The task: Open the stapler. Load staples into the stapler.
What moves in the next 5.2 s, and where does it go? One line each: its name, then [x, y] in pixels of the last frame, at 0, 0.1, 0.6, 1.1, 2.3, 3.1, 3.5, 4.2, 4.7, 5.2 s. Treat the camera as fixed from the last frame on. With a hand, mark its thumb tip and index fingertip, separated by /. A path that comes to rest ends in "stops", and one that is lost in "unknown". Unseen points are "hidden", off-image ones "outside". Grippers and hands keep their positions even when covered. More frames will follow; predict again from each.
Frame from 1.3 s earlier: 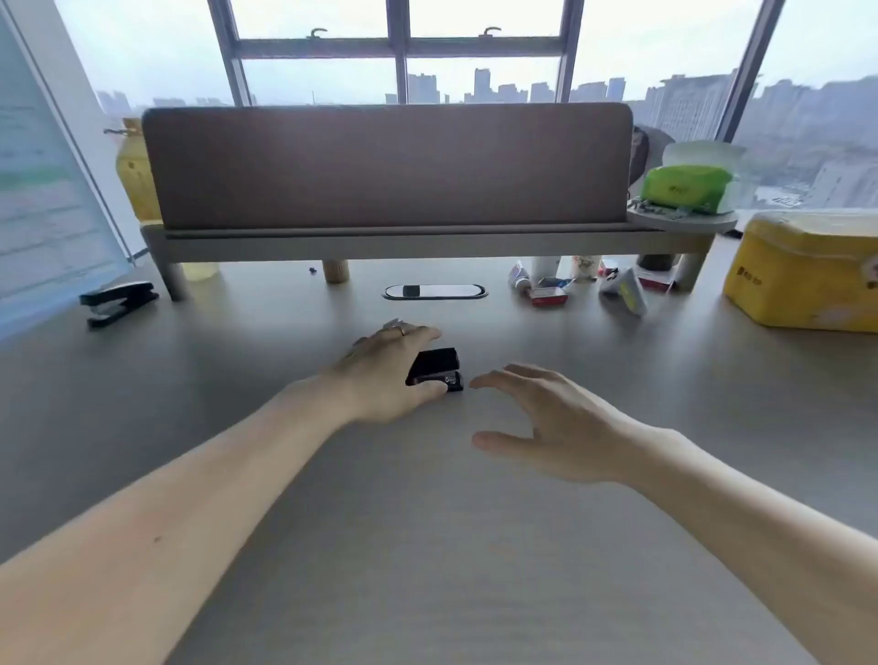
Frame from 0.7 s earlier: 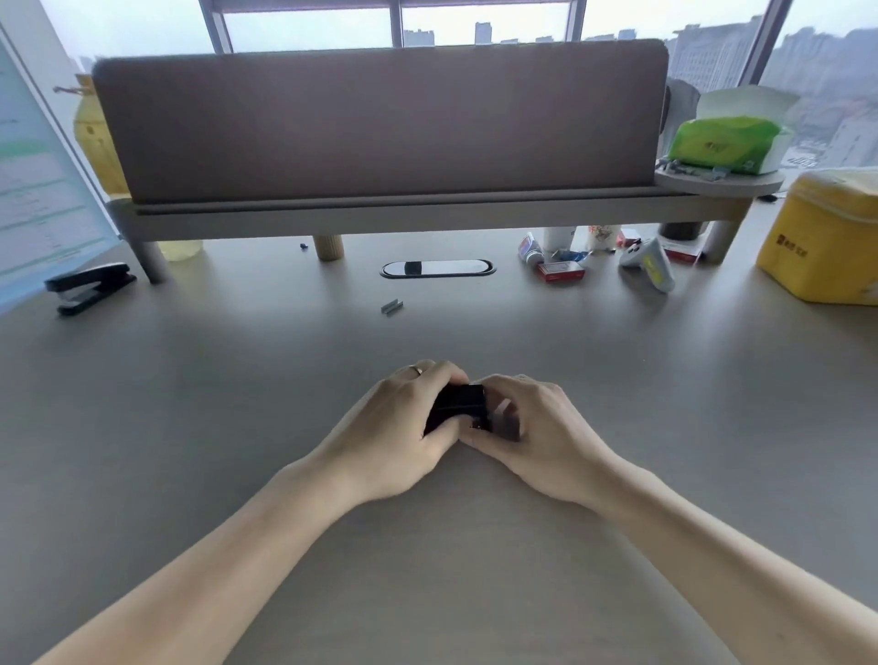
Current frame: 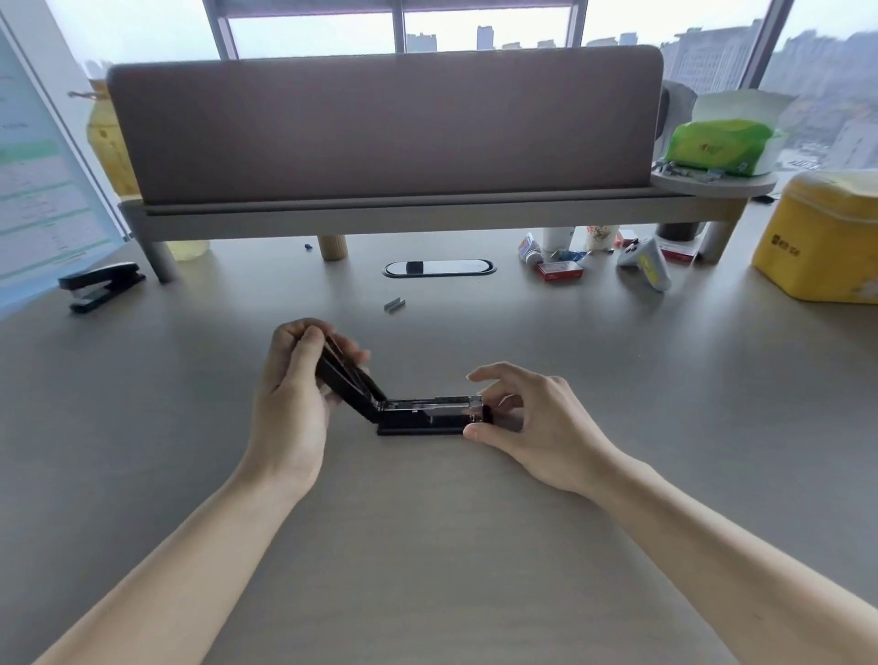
silver strip of staples: [395, 304] [395, 304] [395, 304] [395, 304] [435, 346] [447, 373] [449, 375] [451, 400] [441, 402] hidden
left hand: [312, 335]/[331, 341] [286, 358]/[307, 356] [382, 419]/[387, 400] [390, 405]/[390, 388] [432, 357]/[436, 334] [430, 367]/[432, 367] [438, 383]/[433, 379] [440, 401]/[446, 398] [431, 407]/[423, 408] [402, 424]/[391, 393]
right hand: [465, 429]/[466, 381] [465, 429]/[467, 383] [466, 431]/[467, 393] [475, 435]/[467, 392] [481, 334]/[472, 336] [466, 377]/[464, 382] [466, 385]/[466, 375] [468, 417]/[475, 398] stops

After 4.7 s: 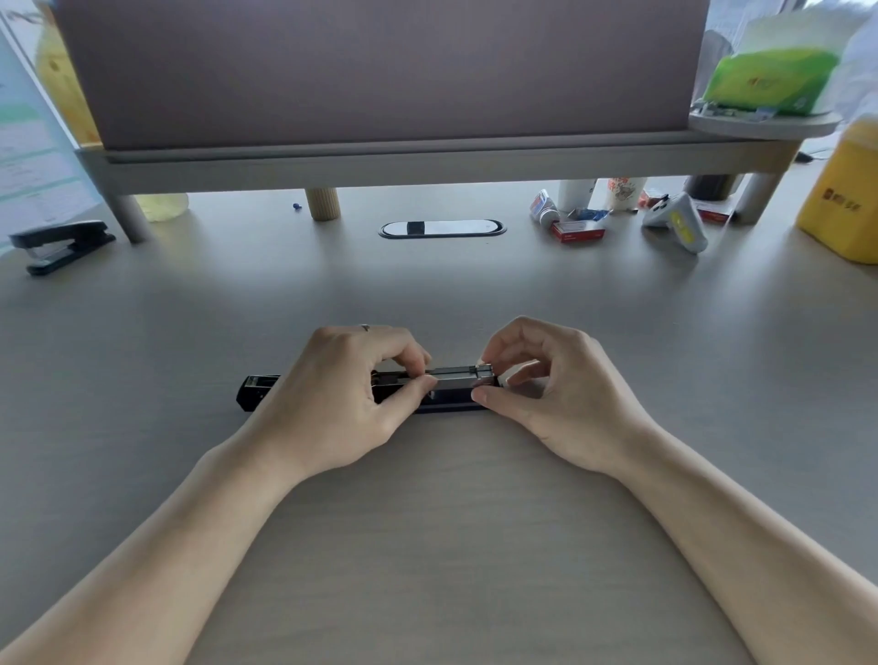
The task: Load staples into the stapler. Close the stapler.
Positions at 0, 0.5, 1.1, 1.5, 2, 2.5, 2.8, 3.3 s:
black stapler: [436, 391] [428, 390] [420, 388] [441, 381] [465, 377] [464, 378] [441, 378] [400, 332]
left hand: [431, 379]/[422, 380] [396, 399]/[383, 361] [348, 363]/[372, 319] [466, 392]/[466, 357] [480, 311]/[428, 378] [478, 312]/[428, 380] [440, 363]/[413, 343] [387, 355]/[357, 337]
right hand: [476, 390]/[490, 367] [478, 389]/[491, 366] [476, 394]/[481, 355] [477, 395]/[482, 332] [473, 394]/[483, 320] [473, 408]/[478, 318] [458, 413]/[476, 317] [435, 408]/[472, 315]

